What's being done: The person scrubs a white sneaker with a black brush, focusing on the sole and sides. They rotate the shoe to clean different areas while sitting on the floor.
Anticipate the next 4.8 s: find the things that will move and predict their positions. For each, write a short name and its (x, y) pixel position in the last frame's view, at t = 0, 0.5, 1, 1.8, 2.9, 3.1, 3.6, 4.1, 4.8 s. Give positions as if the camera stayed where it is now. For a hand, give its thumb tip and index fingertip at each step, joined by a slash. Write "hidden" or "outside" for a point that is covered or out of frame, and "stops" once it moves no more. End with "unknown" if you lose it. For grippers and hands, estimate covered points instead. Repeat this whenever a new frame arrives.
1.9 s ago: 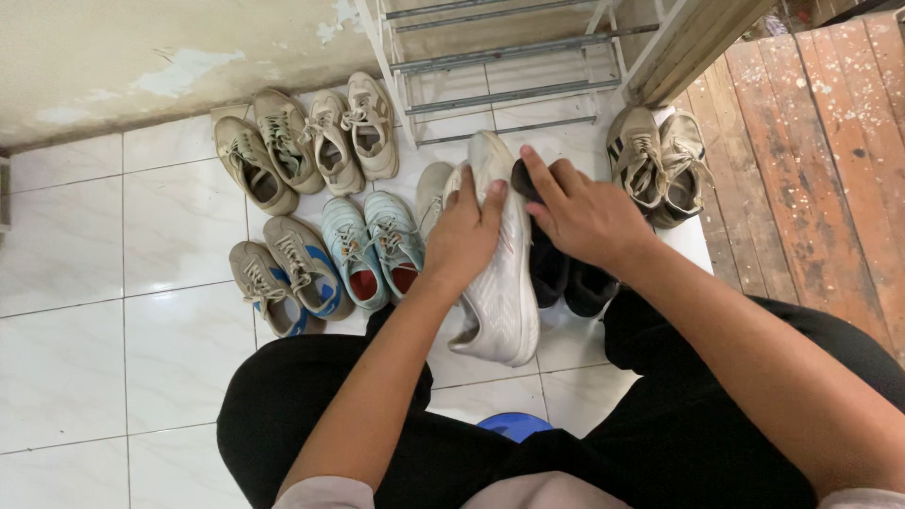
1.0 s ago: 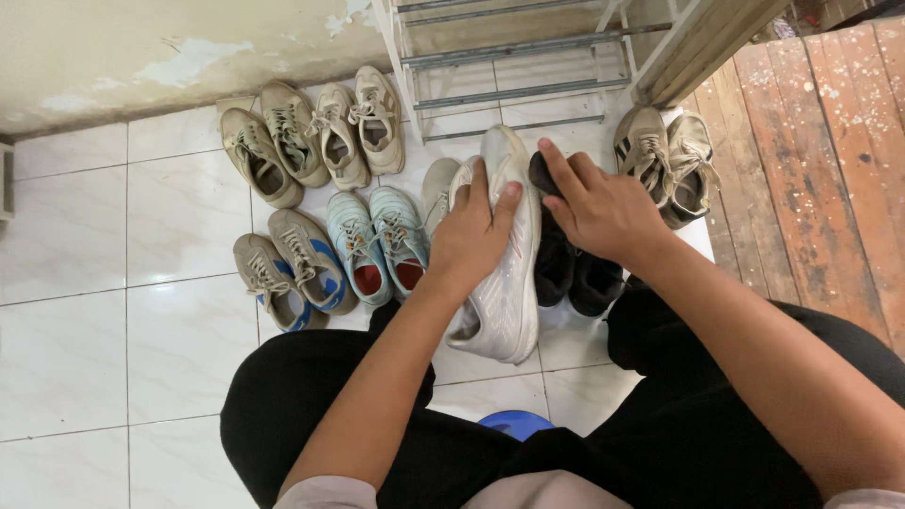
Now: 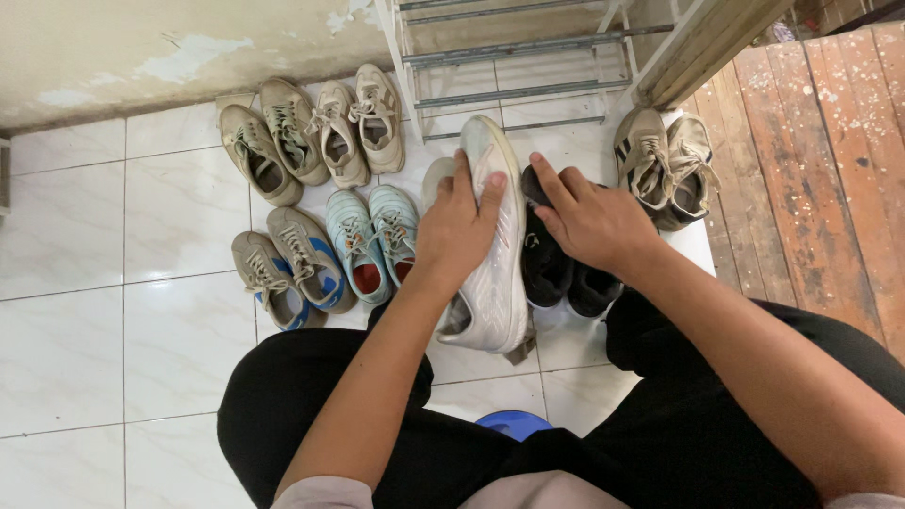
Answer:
white sneaker: (493, 240) (514, 252) (485, 230) (489, 238) (497, 243) (516, 255) (470, 216) (519, 252) (507, 260)
black shoe brush: (536, 187) (564, 131) (523, 199) (515, 220) (520, 193) (534, 151) (507, 242) (538, 165) (532, 190)
left hand: (498, 175)/(455, 147) (543, 203)/(500, 160) (481, 167)/(437, 144) (480, 168)/(441, 149) (475, 161)/(464, 150) (511, 183)/(481, 165) (435, 134)/(433, 132) (511, 171)/(508, 161) (498, 176)/(502, 170)
right hand: (538, 211)/(536, 156) (562, 151)/(573, 95) (525, 226)/(521, 169) (521, 248)/(505, 194) (525, 221)/(511, 165) (536, 177)/(532, 121) (517, 271)/(498, 219) (537, 191)/(535, 135) (536, 217)/(526, 161)

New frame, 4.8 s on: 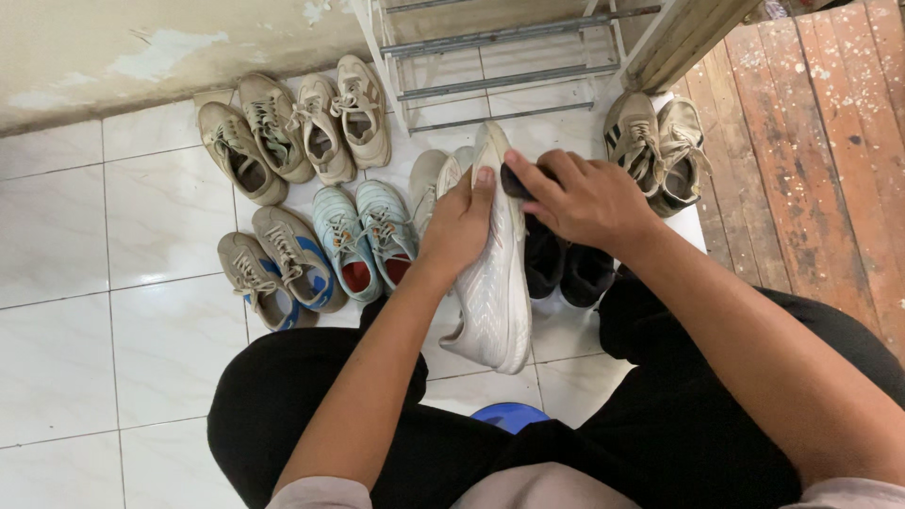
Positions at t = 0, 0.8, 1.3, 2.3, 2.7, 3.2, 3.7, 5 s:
white sneaker: (496, 254) (491, 252) (502, 263) (484, 239) (495, 243) (479, 226) (505, 244) (481, 231)
black shoe brush: (519, 182) (519, 180) (540, 149) (525, 163) (527, 150) (510, 170) (536, 136) (513, 192)
left hand: (484, 170)/(489, 163) (477, 164)/(474, 160) (514, 193)/(492, 166) (497, 189)/(461, 139) (509, 196)/(475, 145) (467, 166)/(432, 127) (510, 191)/(477, 147) (470, 162)/(439, 135)
right hand: (524, 210)/(512, 154) (523, 206)/(508, 154) (543, 174)/(538, 120) (529, 188)/(528, 132) (528, 180)/(533, 118) (509, 199)/(515, 136) (535, 163)/(548, 102) (517, 221)/(508, 164)

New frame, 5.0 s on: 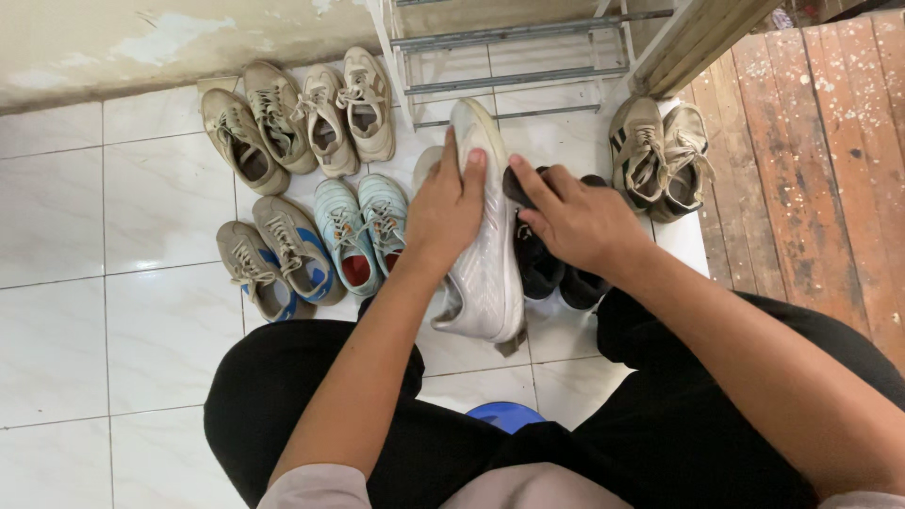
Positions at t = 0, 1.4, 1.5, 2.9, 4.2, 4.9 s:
white sneaker: (485, 226) (524, 187) (545, 157) (505, 136) (481, 129) (506, 146)
black shoe brush: (519, 188) (586, 142) (623, 122) (535, 169) (508, 213) (545, 135)
left hand: (477, 156)/(446, 128) (493, 137)/(455, 115) (515, 157)/(475, 118) (489, 148)/(477, 164) (461, 137)/(452, 176) (484, 150)/(478, 174)
right hand: (522, 217)/(515, 159) (559, 132)/(545, 132) (594, 105)/(574, 102) (532, 196)/(531, 129) (512, 247)/(499, 184) (542, 161)/(546, 97)

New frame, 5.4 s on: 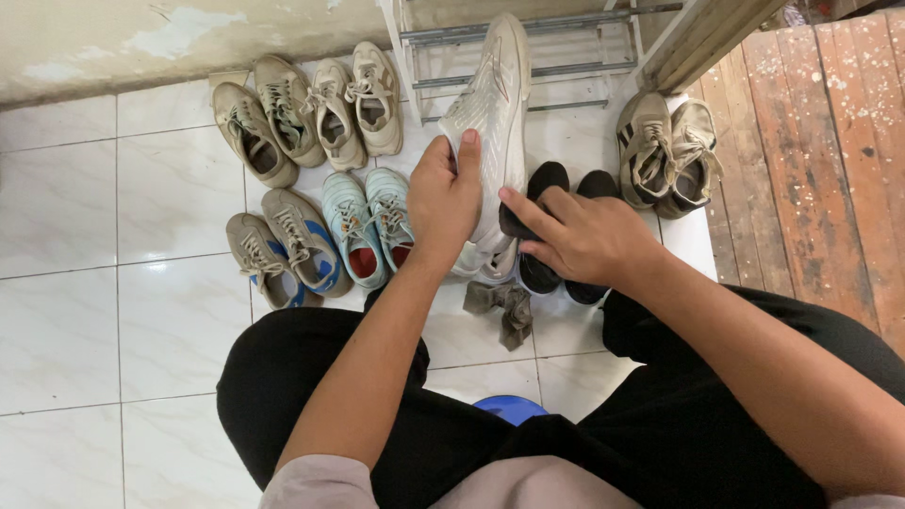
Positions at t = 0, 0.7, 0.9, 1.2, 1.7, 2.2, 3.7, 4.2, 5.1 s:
white sneaker: (492, 130) (475, 126) (487, 131) (523, 153) (507, 136) (517, 160) (522, 165) (505, 149) (507, 150)
black shoe brush: (516, 221) (509, 222) (519, 200) (567, 124) (528, 215) (559, 146) (562, 149) (523, 221) (521, 234)
left hand: (473, 133)/(459, 172) (452, 130)/(453, 159) (468, 135)/(459, 172) (503, 157)/(494, 180) (482, 145)/(469, 181) (495, 159)/(495, 183) (505, 160)/(495, 191) (483, 148)/(471, 183) (485, 151)/(477, 181)
right hand: (526, 248)/(506, 193) (516, 250)/(498, 196) (525, 227)/(508, 174) (563, 152)/(570, 91) (537, 245)/(516, 189) (553, 175)/(569, 112) (559, 174)/(560, 114) (528, 253)/(516, 192) (526, 262)/(514, 203)

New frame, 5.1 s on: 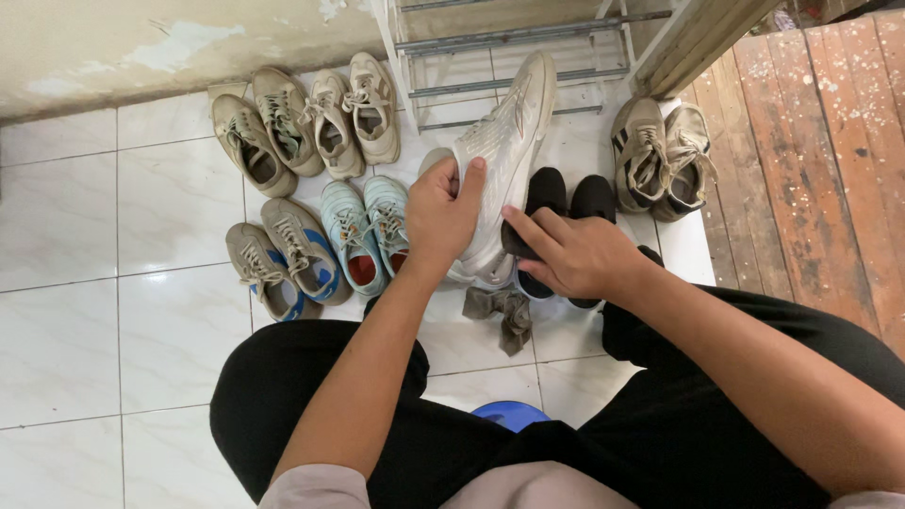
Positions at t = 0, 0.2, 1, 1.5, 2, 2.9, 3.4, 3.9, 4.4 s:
white sneaker: (502, 156) (506, 161) (514, 228) (501, 246) (548, 167) (532, 185) (491, 162) (522, 206) (494, 194)
black shoe brush: (518, 239) (532, 206) (557, 172) (542, 191) (636, 140) (608, 87) (556, 162) (548, 144) (554, 160)
left hand: (480, 158)/(473, 187) (492, 167)/(481, 191) (545, 207)/(520, 219) (518, 158)/(504, 166) (529, 153)/(517, 110) (564, 190)/(531, 114) (464, 130)/(455, 97) (555, 206)/(519, 150) (471, 131)/(469, 125)
right hand: (523, 267)/(510, 208) (535, 233)/(522, 179) (540, 189)/(546, 149) (519, 236)/(515, 182) (612, 153)/(587, 135) (615, 106)/(608, 43) (552, 174)/(556, 121) (558, 143)/(541, 108) (559, 169)/(563, 115)

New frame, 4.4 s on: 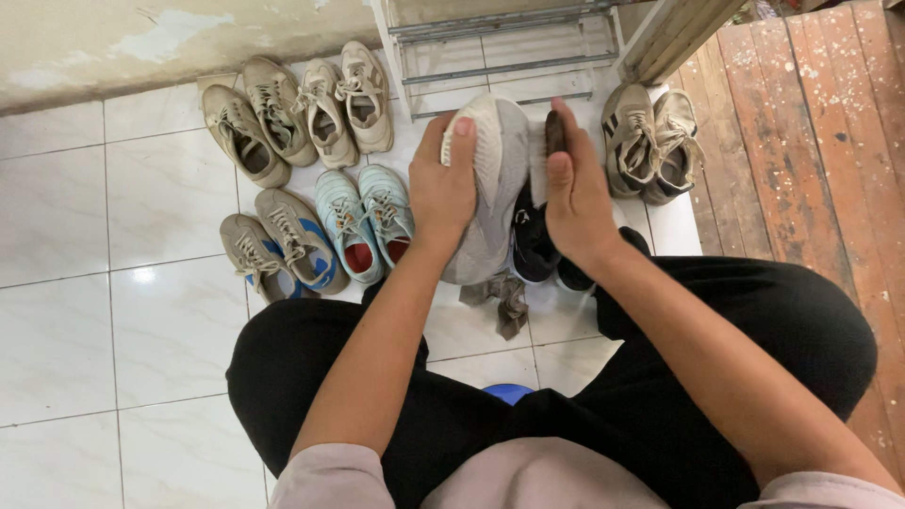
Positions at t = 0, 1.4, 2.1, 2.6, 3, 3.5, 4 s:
white sneaker: (489, 184) (493, 190) (506, 220) (498, 196) (510, 198) (465, 234) (491, 209)
black shoe brush: (549, 148) (541, 171) (547, 176) (557, 151) (572, 135) (528, 192) (553, 158)
left hand: (466, 120)/(463, 114) (450, 121)/(467, 122) (563, 222)/(516, 169) (495, 149)/(476, 139) (519, 158)/(496, 139) (550, 222)/(512, 177) (482, 141)/(469, 139)
right hand: (553, 157)/(557, 104) (544, 184)/(544, 138) (532, 188)/(523, 152) (560, 159)/(565, 123) (579, 135)/(568, 113) (519, 198)/(512, 161) (548, 165)/(557, 128)

